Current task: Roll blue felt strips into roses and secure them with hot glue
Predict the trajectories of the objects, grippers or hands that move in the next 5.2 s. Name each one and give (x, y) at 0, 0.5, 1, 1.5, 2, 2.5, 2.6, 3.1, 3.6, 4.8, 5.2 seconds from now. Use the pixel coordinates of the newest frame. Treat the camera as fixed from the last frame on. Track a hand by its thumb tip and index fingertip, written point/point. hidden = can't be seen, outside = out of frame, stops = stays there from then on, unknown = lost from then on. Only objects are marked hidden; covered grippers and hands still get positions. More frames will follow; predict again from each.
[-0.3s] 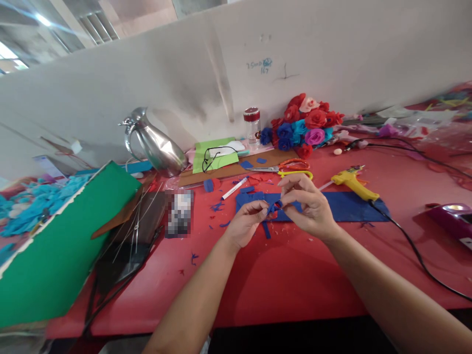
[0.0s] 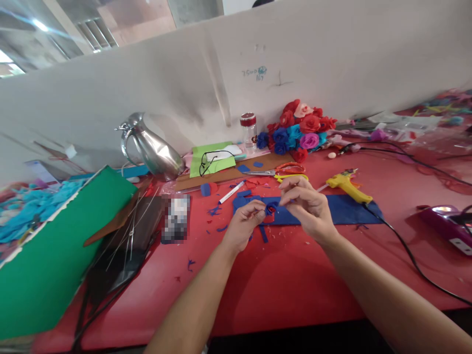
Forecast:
blue felt rose on a wire stem: (270, 209) (270, 208) (249, 191) (257, 190) (257, 189) (258, 191) (258, 191) (264, 190) (267, 196) (257, 187) (259, 189)
yellow hot glue gun: (345, 185) (345, 185) (345, 185) (340, 185) (369, 180) (424, 173) (399, 182) (309, 224) (298, 221) (340, 191) (340, 191)
left hand: (268, 214)/(266, 215) (268, 212)/(266, 214) (255, 201)/(252, 204) (258, 202)/(255, 203) (256, 205)/(255, 203) (258, 207)/(257, 205) (259, 207)/(257, 205) (257, 204)/(257, 206) (260, 207)/(260, 211) (258, 200)/(255, 203) (259, 202)/(256, 204)
right hand: (286, 202)/(281, 209) (277, 204)/(275, 206) (268, 207)/(264, 208) (340, 189)/(338, 186) unknown

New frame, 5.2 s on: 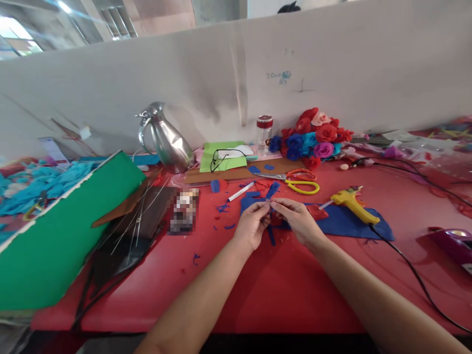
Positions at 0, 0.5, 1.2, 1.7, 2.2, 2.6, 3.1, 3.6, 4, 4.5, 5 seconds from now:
blue felt petal piece: hidden hidden (265, 204) (265, 204) (265, 204) (267, 204) (265, 199) (269, 197) (271, 201) (263, 193) (264, 195)
left hand: (272, 204)/(267, 206) (274, 203)/(268, 204) (237, 194)/(239, 195) (242, 200)/(241, 201) (248, 197)/(245, 195) (258, 207)/(261, 204) (261, 200)/(257, 202) (266, 205)/(258, 204) (271, 205)/(267, 205) (264, 198)/(258, 200) (263, 198)/(260, 204)
right hand: (270, 204)/(268, 206) (274, 200)/(272, 204) (279, 199)/(281, 203) (276, 203)/(277, 205) (275, 203)/(277, 206) (275, 203)/(277, 207) (274, 204)/(277, 207) (278, 201)/(279, 203) (276, 203)/(277, 207) (270, 204)/(271, 208) (270, 205)/(270, 208)

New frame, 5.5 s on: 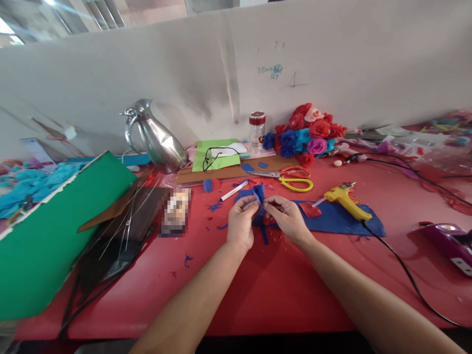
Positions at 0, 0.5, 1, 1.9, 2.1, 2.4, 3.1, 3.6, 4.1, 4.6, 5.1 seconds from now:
left hand: (263, 202)/(255, 200) (265, 203)/(260, 200) (268, 204)/(264, 201) (266, 202)/(263, 205) (265, 201)/(260, 207) (265, 202)/(260, 207) (268, 205)/(260, 211) (267, 204)/(262, 205) (266, 205)/(264, 205) (270, 205)/(263, 209) (271, 204)/(267, 207)

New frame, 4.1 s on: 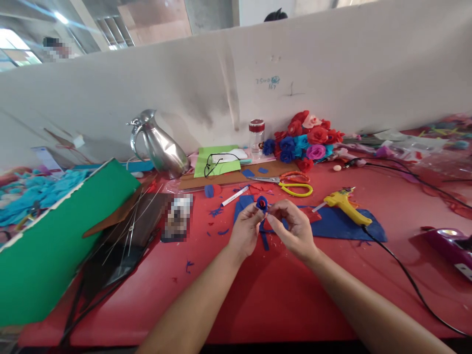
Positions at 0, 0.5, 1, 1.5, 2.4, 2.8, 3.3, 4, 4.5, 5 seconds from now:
right hand: (270, 216)/(270, 217) (266, 212)/(268, 212) (269, 210)/(270, 217) (267, 212)/(270, 219) (280, 209)/(278, 208) (270, 209)/(269, 204) (269, 207)/(269, 214) (270, 210)/(272, 217) (270, 210)/(272, 217) (345, 205)/(351, 202)

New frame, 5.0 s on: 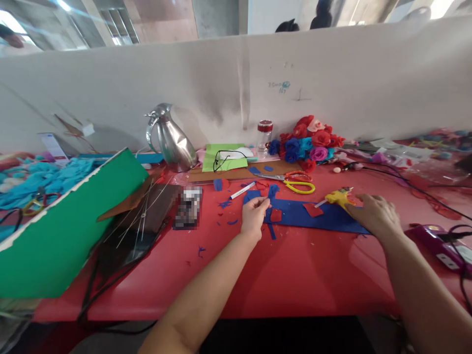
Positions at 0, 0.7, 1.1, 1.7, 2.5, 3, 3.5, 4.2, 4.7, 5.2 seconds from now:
yellow hot glue gun: (343, 200) (353, 193) (305, 208) (301, 207) (305, 207) (336, 201) (341, 202) stops
right hand: (344, 202)/(349, 200) (331, 197)/(337, 206) (294, 215)/(295, 220) (289, 214)/(298, 222) (294, 212)/(296, 218) (336, 202)/(336, 197) (273, 194)/(274, 196) (276, 196)/(273, 198) stops

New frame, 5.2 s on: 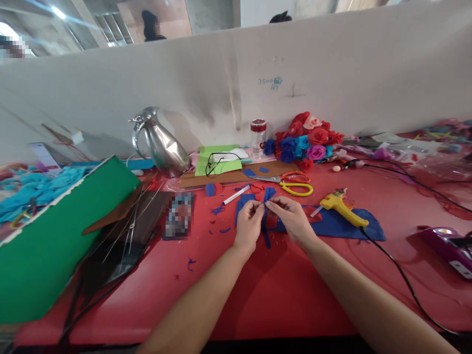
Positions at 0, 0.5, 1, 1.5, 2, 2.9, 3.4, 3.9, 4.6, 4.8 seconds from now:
blue felt rose on a wire stem: (269, 195) (271, 195) (273, 196) (264, 194) (268, 195) (263, 197) (259, 195) (260, 194) (257, 198) (257, 198)
right hand: (266, 203)/(267, 205) (265, 204)/(267, 208) (264, 203)/(267, 207) (262, 207)/(262, 204) (265, 205)/(267, 208) (269, 206)/(272, 212) (265, 208)/(267, 215) (262, 209)/(264, 215) (260, 216)/(260, 207) (260, 214)/(261, 209)

